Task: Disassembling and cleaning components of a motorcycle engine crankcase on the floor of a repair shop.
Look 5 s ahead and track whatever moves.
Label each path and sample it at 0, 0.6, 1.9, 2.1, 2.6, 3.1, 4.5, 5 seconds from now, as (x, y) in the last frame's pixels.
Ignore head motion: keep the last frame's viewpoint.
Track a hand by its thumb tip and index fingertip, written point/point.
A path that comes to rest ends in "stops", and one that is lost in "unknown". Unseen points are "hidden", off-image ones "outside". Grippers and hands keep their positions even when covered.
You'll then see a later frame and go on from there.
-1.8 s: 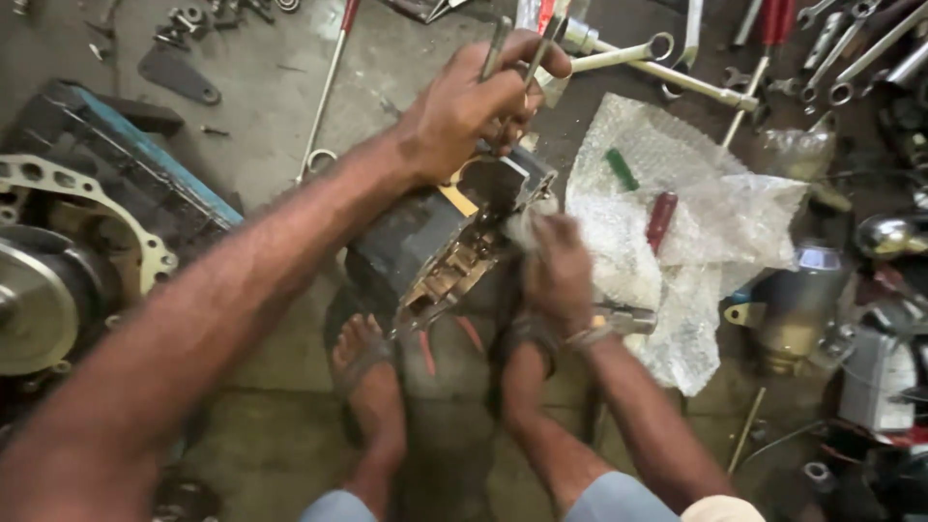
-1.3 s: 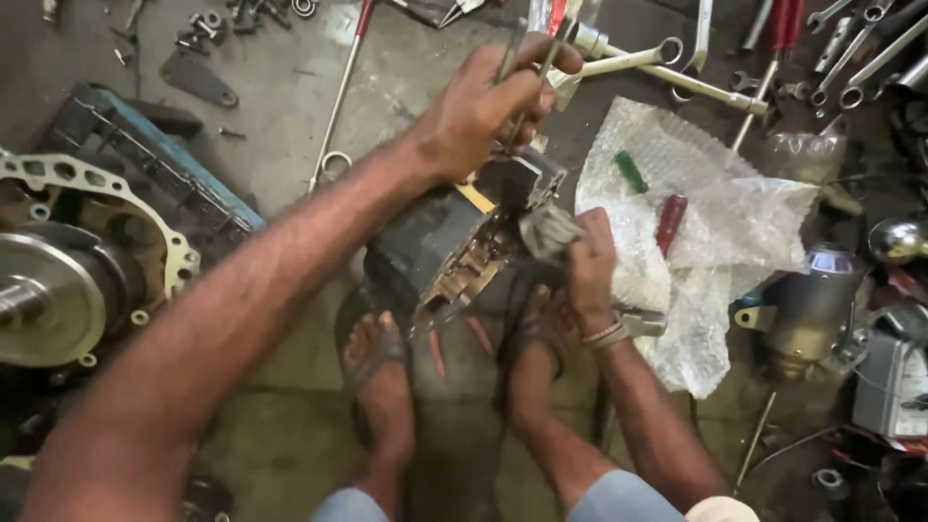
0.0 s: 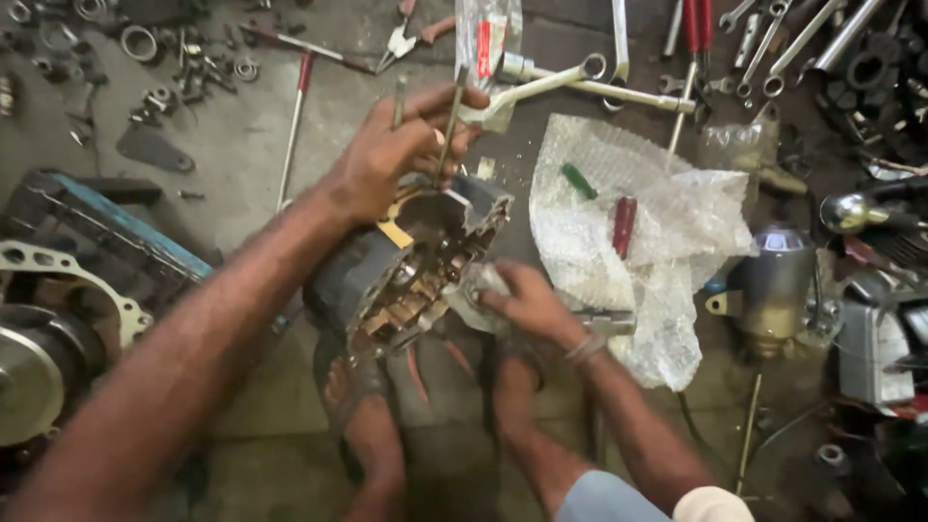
dark grey crankcase half with long studs: (406, 268) (404, 271) (420, 247) (405, 278) (404, 270) (392, 266) (400, 247) (406, 258)
dirty grey cleaning rag: (476, 294) (487, 239) (485, 252) (524, 243) (496, 239) (485, 236) (421, 291) (417, 317)
left hand: (428, 139)/(480, 108) (433, 144)/(485, 117) (452, 120)/(493, 99) (441, 126)/(478, 103) (450, 128)/(486, 106) (453, 124)/(489, 124) (419, 58)/(443, 95) (422, 59)/(446, 100)
right hand: (483, 290)/(490, 268) (514, 265)/(506, 236) (495, 251)/(506, 247) (512, 256)/(518, 256) (514, 245)/(501, 225) (487, 258)/(489, 242) (419, 318)/(436, 276) (443, 382)/(436, 362)

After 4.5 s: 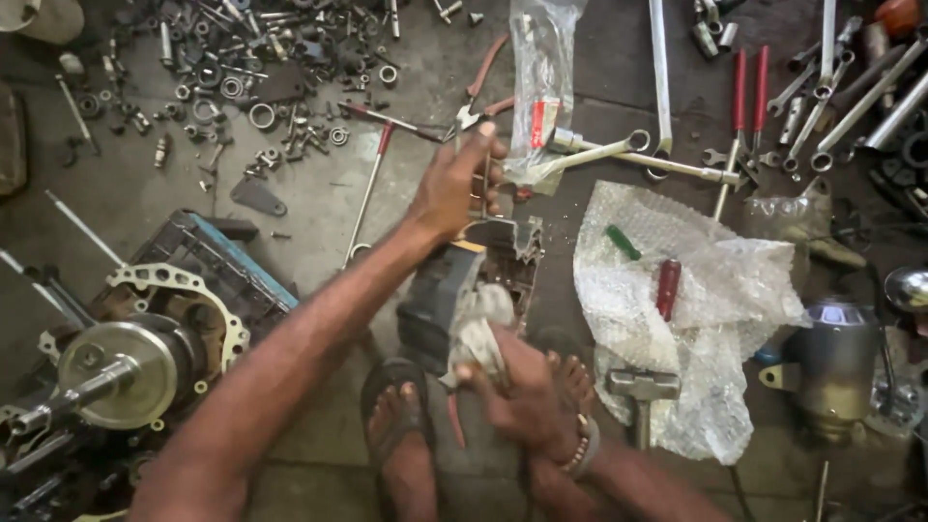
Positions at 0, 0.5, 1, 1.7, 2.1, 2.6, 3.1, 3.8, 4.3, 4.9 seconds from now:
dark grey crankcase half with long studs: (461, 290) (467, 300) (469, 300) (468, 299) (471, 307) (473, 315) (469, 311) (460, 305) (479, 306) (473, 312)
dirty grey cleaning rag: (481, 328) (472, 357) (472, 341) (488, 354) (491, 357) (504, 352) (489, 359) (512, 350) (477, 357) (504, 313)
left hand: (485, 134)/(503, 161) (488, 135)/(505, 166) (476, 132)/(498, 162) (495, 137)/(514, 169) (495, 141)/(515, 169) (508, 148)/(517, 172) (518, 158)/(525, 176) (492, 157)/(514, 175) (500, 176)/(519, 188) (525, 172)/(537, 191)
right hand: (479, 352)/(495, 314) (496, 422)/(489, 401) (468, 382)/(468, 354) (485, 389)/(481, 356) (502, 373)/(493, 347) (500, 373)/(494, 343) (486, 390)/(478, 360) (546, 354)/(527, 340) (503, 366)/(477, 345) (516, 333)/(506, 310)

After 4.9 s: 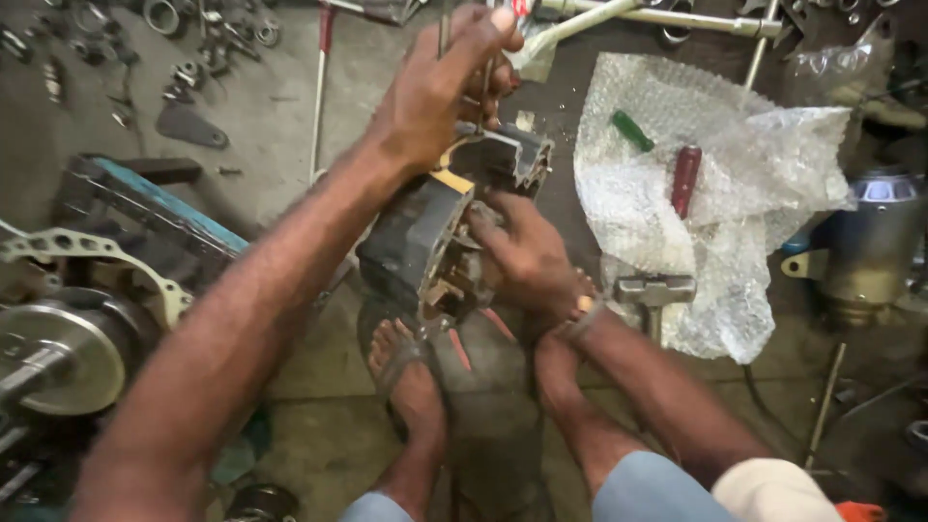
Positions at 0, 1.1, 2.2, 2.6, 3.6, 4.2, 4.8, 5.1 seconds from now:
dark grey crankcase half with long studs: (442, 225) (443, 227) (445, 220) (437, 216) (440, 224) (426, 230) (448, 203) (446, 247)
dirty grey cleaning rag: (483, 220) (505, 214) (469, 292) (483, 225) (497, 211) (513, 283) (522, 215) (546, 273)
left hand: (493, 19)/(514, 51) (508, 28)/(509, 54) (501, 43)/(510, 58) (477, 27)/(503, 39) (480, 38)/(503, 53) (490, 48)/(510, 62) outside/(485, 38) (476, 38)/(504, 70)
right hand: (499, 242)/(486, 216) (497, 248)/(484, 225) (485, 276)/(458, 246) (482, 272)/(469, 238) (512, 231)/(502, 209) (529, 221)/(513, 221) (513, 260)/(518, 213) (551, 268)/(550, 248)

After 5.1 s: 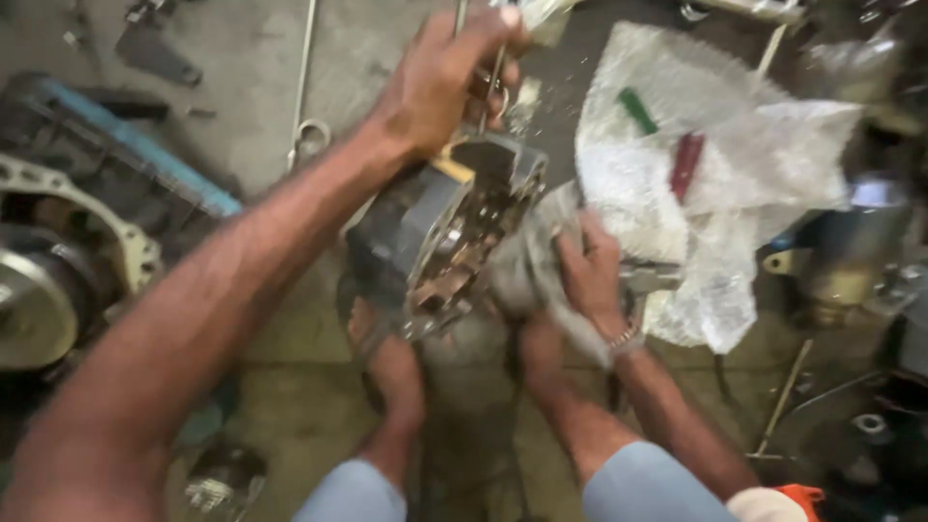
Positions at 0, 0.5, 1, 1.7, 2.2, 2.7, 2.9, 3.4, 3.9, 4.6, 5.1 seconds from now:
dark grey crankcase half with long studs: (442, 232) (422, 211) (436, 214) (455, 204) (445, 203) (458, 202) (488, 200) (492, 202) (523, 160) (466, 123) hidden
dirty grey cleaning rag: (536, 261) (497, 365) (472, 266) (478, 243) (448, 289) (478, 281) (551, 235) (618, 239) (600, 66) (598, 147) (468, 182)
left hand: (493, 6)/(516, 44) outside/(436, 10) outside (459, 7)/(498, 4) (444, 14)/(485, 4) outside outside (347, 22)/(329, 38) (479, 152)/(466, 81) outside unknown
right hand: (541, 257)/(543, 236) (521, 320)/(501, 305) (486, 294)/(473, 259) (482, 270)/(469, 235) (461, 278)/(460, 255) (508, 301)/(494, 271) (561, 255)/(558, 220) (567, 259)/(603, 215) (600, 73)/(582, 84) (620, 131)/(604, 117) (478, 221)/(468, 184)

